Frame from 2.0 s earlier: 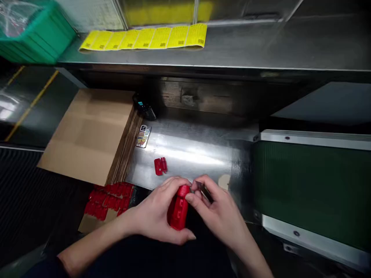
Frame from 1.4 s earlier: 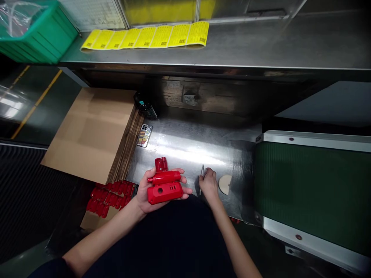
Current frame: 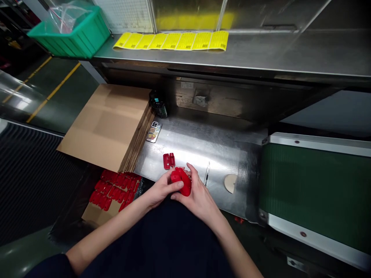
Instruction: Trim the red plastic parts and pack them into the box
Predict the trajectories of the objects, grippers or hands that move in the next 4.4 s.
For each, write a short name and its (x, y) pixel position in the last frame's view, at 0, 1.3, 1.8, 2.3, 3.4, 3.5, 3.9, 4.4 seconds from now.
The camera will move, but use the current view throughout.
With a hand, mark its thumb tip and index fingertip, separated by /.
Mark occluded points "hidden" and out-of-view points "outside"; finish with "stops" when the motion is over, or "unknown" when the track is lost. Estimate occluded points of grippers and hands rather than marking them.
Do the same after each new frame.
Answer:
red plastic part: (181, 181) (183, 169) (184, 165) (180, 163) (178, 163) (178, 162) (183, 168) (197, 183)
beige half-round pad: (230, 183) (232, 179) (229, 177) (206, 165) (198, 171) (201, 169) (226, 174) (228, 184)
left hand: (183, 181)/(187, 171) (187, 161)/(189, 159) (197, 164)/(186, 153) (198, 170)/(182, 151) (196, 173)/(179, 152) (196, 173)/(179, 152) (189, 169)/(181, 154) (191, 196)/(192, 166)
right hand: (171, 196)/(186, 164) (226, 178)/(232, 177) (227, 172)/(225, 177) (207, 169)/(207, 171) (204, 173)/(204, 174) (203, 173)/(203, 174) (226, 173)/(228, 176) (205, 175)/(196, 172)

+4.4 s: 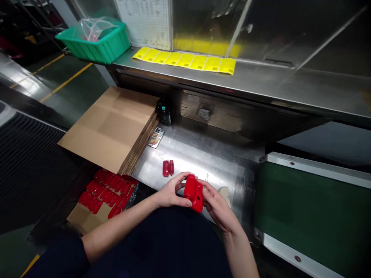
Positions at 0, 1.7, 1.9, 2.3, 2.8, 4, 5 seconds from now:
red plastic part: (194, 193) (102, 212) (102, 212) (102, 212) hidden hidden hidden
red plastic part: (168, 168) (168, 168) (168, 168) (168, 169) (176, 188) (183, 179) (181, 160)
right hand: (205, 185)/(195, 181) (160, 189)/(165, 187) (161, 185)/(164, 186) (170, 169)/(174, 169) (173, 187)/(173, 193) (190, 172)/(186, 174) (182, 170)/(179, 168)

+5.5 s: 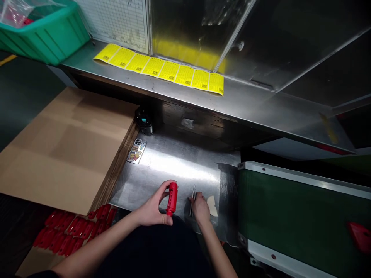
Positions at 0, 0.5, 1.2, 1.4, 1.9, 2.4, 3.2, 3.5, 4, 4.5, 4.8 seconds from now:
red plastic part: (172, 198) (174, 238) outside outside outside outside (180, 266) (182, 245) (166, 217) (170, 214) (171, 217)
thin metal trimming knife: (192, 201) (208, 219) (193, 257) (192, 259) (207, 271) outside outside hidden (194, 213) (193, 207) (193, 207)
left hand: (173, 226)/(173, 182) outside/(186, 212) outside/(193, 243) outside/(192, 244) outside/(201, 255) outside/(198, 248) outside/(192, 238) outside/(182, 217) (174, 214)/(170, 206) (177, 220)/(173, 207) (178, 227)/(173, 208)
right hand: (190, 194)/(193, 193) (206, 220)/(196, 210) (194, 257)/(195, 273) (194, 257)/(193, 271) (197, 269)/outside (204, 255)/(205, 260) (205, 231)/(205, 234) (193, 237)/(182, 224) (186, 190)/(186, 190) (209, 203)/(214, 202) (204, 203)/(204, 205)

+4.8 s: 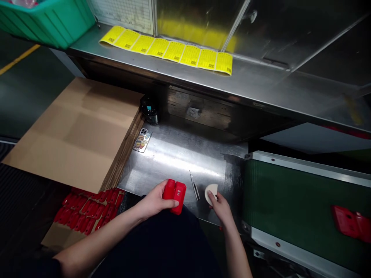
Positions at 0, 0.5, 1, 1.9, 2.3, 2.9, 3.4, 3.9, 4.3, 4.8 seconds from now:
red plastic part: (174, 196) (172, 197) (178, 199) (180, 199) (181, 203) (181, 201) (175, 198) (173, 194) stops
beige half-round pad: (211, 193) (183, 195) (196, 187) (201, 191) (193, 196) (201, 201) (190, 196) (189, 188) (190, 186) (192, 184)
left hand: (181, 205)/(177, 190) (178, 210)/(176, 195) (181, 211)/(179, 198) (189, 199)/(184, 194) (186, 189)/(184, 196) (191, 199)/(189, 192) (183, 196)/(182, 189) (182, 192)/(180, 187) stops
right hand: (208, 190)/(208, 192) (184, 198)/(184, 198) (194, 190)/(195, 190) (196, 191)/(196, 194) (190, 199)/(191, 201) (196, 200)/(200, 208) (187, 197)/(192, 204) (187, 189)/(190, 195) (187, 189)/(191, 193) (189, 187)/(191, 191)

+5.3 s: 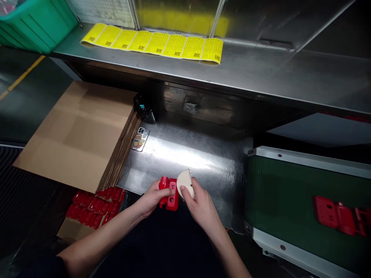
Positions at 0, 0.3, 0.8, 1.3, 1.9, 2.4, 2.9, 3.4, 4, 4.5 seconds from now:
beige half-round pad: (185, 184) (195, 180) (192, 193) (192, 188) (192, 187) (194, 190) (197, 191) (192, 189) (190, 189) hidden
left hand: (178, 190)/(175, 186) (176, 195)/(173, 190) (172, 196)/(172, 190) (168, 210)/(170, 177) (167, 212)/(164, 175) (163, 203)/(163, 176) (176, 214)/(163, 181) (176, 210)/(162, 182) (174, 207)/(162, 182) (152, 213)/(162, 184)
right hand: (183, 186)/(185, 191) (190, 184)/(192, 189) (185, 198)/(186, 201) (184, 190)/(180, 184) (187, 187)/(182, 184) (181, 198)/(183, 208) (190, 210)/(193, 215) (186, 208)/(188, 213) (184, 201)/(188, 200) unknown

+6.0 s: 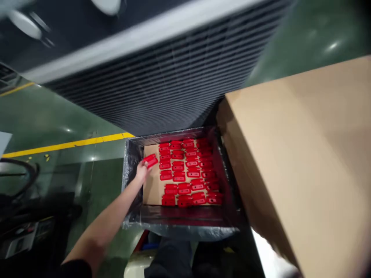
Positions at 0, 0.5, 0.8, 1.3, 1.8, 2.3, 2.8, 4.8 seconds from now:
red plastic part: (150, 161) (153, 149) (153, 149) (153, 149) (153, 149) (153, 149) hidden hidden

